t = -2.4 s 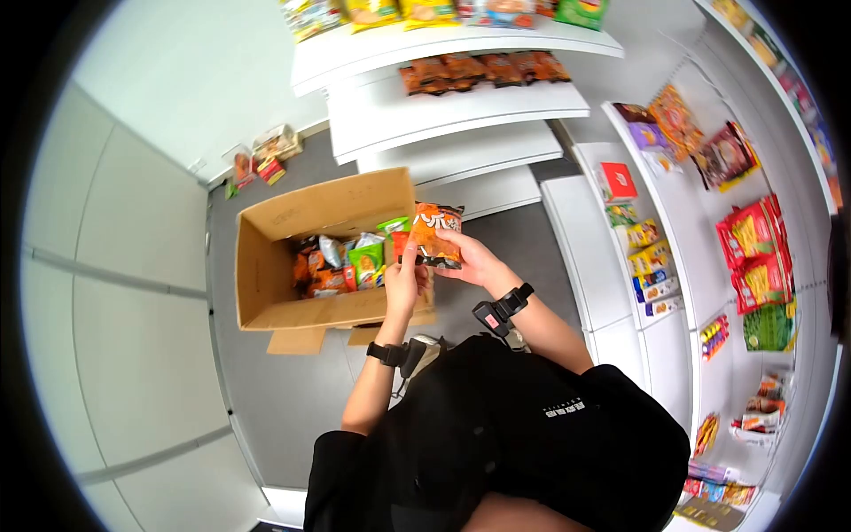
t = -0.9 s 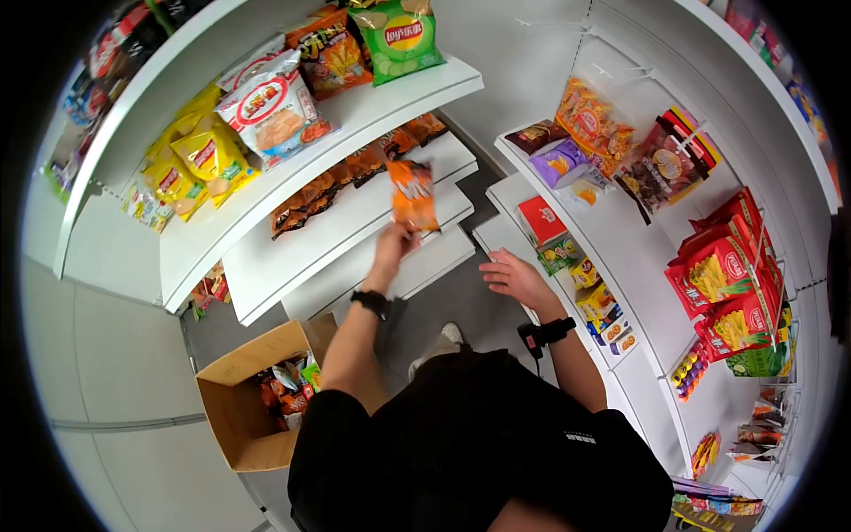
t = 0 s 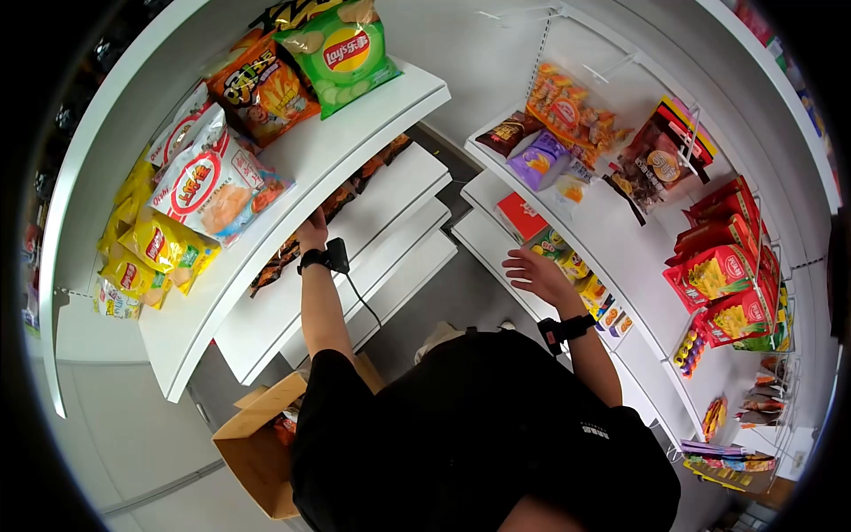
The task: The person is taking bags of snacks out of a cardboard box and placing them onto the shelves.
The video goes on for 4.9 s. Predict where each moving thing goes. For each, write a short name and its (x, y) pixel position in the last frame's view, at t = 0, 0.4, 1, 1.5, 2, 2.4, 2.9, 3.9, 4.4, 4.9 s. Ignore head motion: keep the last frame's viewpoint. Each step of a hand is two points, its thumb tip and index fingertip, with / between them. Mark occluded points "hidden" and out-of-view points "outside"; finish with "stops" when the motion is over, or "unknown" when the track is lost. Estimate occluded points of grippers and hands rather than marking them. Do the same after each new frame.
orange snack bag: hidden hidden hidden hidden hidden (359, 417) (359, 417) (359, 417) (348, 418) (312, 457)
left hand: (297, 204)/(302, 200) (306, 209)/(319, 205) (348, 353)/(367, 347) (364, 495)/(375, 484) outside (325, 525)/(332, 518) (295, 457)/(308, 452) (342, 414)/(348, 415) (340, 415)/(340, 419) (308, 472)/(313, 466)
right hand: (526, 249)/(511, 256) (526, 258)/(509, 267) (511, 317)/(497, 328) (452, 422)/(448, 430) (367, 498)/(370, 500) (366, 461)/(369, 457) (319, 427)/(346, 420) (320, 421)/(336, 425) (323, 422)/(340, 427) (337, 451)/(353, 455)

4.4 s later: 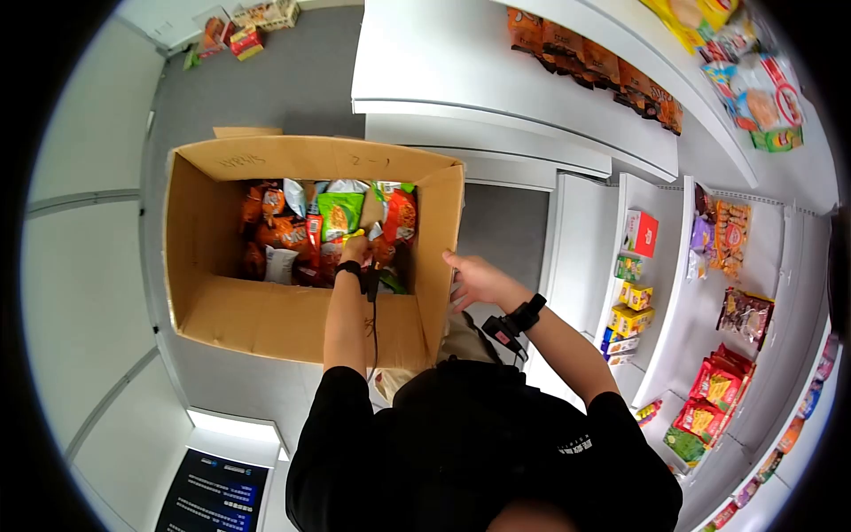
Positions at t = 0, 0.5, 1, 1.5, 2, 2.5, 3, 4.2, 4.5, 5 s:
orange snack bag: (382, 249) (385, 290) (517, 390) (644, 360) (658, 317) (685, 204) hidden hidden hidden hidden
left hand: (372, 238)/(372, 243) (347, 307)/(363, 302) (458, 415)/(474, 410) (647, 354)/(636, 342) (661, 308)/(649, 296) (676, 251)/(647, 232) (663, 226)/(633, 203) (634, 275)/(620, 260) (632, 318)/(621, 301) (583, 402)/(573, 386)
right hand: (446, 253)/(438, 270) (453, 308)/(446, 322) (519, 405)/(508, 391) (643, 378)/(639, 364) (658, 339)/(651, 328) (678, 240)/(672, 232) (672, 117)/(669, 114) (657, 228)/(642, 223) (654, 263)/(641, 258) unknown

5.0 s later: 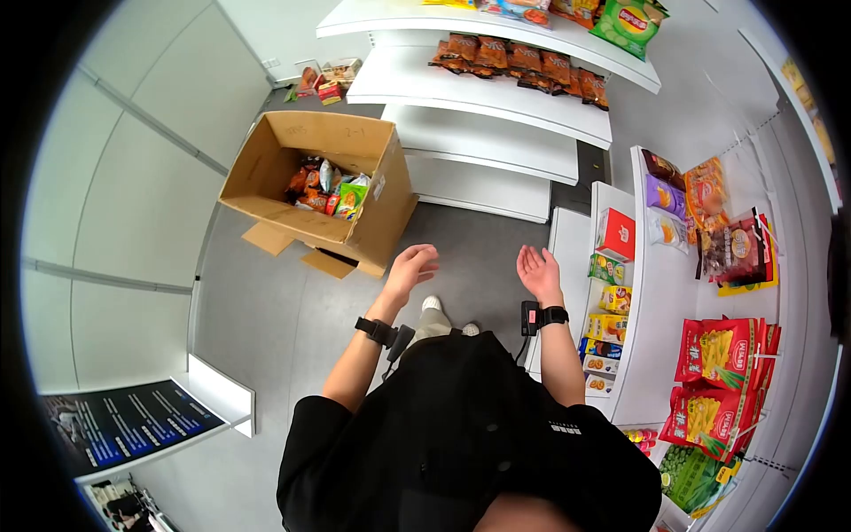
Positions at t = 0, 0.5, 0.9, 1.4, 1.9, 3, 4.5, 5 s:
orange snack bag: (313, 199) (313, 199) (313, 199) (313, 199) (313, 199) (318, 190) (340, 196) (484, 246)
left hand: (431, 249)/(434, 248) (336, 272)/(345, 270) (265, 270)/(276, 269) (267, 203)/(277, 204) (296, 176)/(303, 181) (317, 185)/(321, 189) (331, 163)/(342, 169) (465, 204)/(472, 213)

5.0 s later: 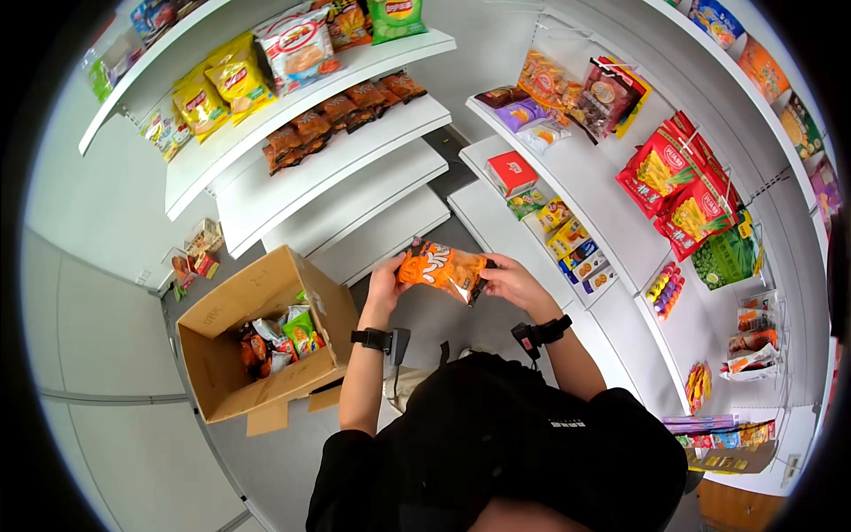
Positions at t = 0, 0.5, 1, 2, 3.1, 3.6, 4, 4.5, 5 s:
orange snack bag: (443, 270) (461, 219) (438, 137) hidden hidden hidden hidden hidden hidden
left hand: (400, 255)/(411, 256) (390, 238)/(398, 244) (371, 179)/(379, 184) (333, 186)/(340, 187) (300, 349)/(306, 342) (271, 386)/(277, 379) (237, 375)/(244, 372) (242, 368)/(247, 368) (250, 379)/(252, 374)
right hand: (484, 271)/(475, 260) (497, 224)/(492, 221) (461, 151)/(461, 146) (405, 86)/(403, 88) (326, 225)/(329, 232) (286, 271)/(291, 281) (267, 268)/(290, 282) (259, 267)/(267, 276) (266, 273)/(278, 279)

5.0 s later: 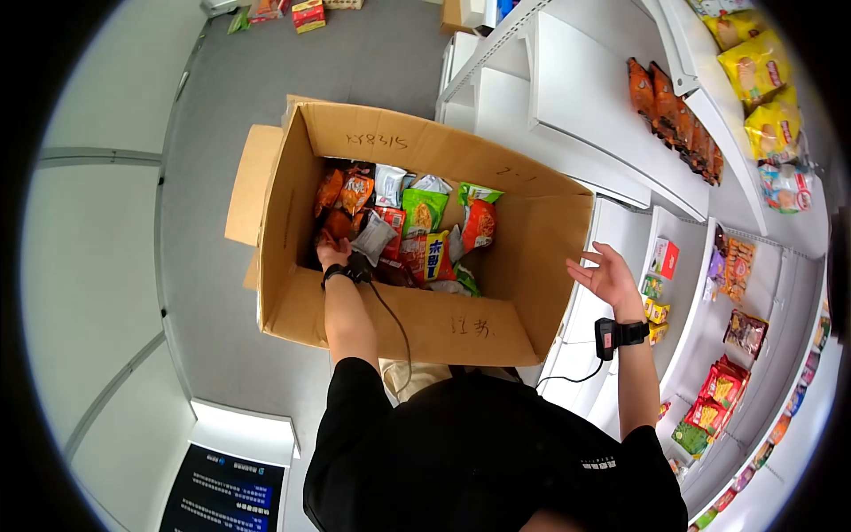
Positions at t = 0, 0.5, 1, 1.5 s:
orange snack bag: (338, 226) (347, 223) (596, 328) (650, 379)
left hand: (322, 236)/(326, 229) (341, 222)/(341, 221) (560, 339)/(565, 330) (622, 387)/(626, 390)
right hand: (597, 244)/(584, 249) (610, 292)/(587, 287) (631, 315)/(601, 301) (653, 379)/(647, 369)

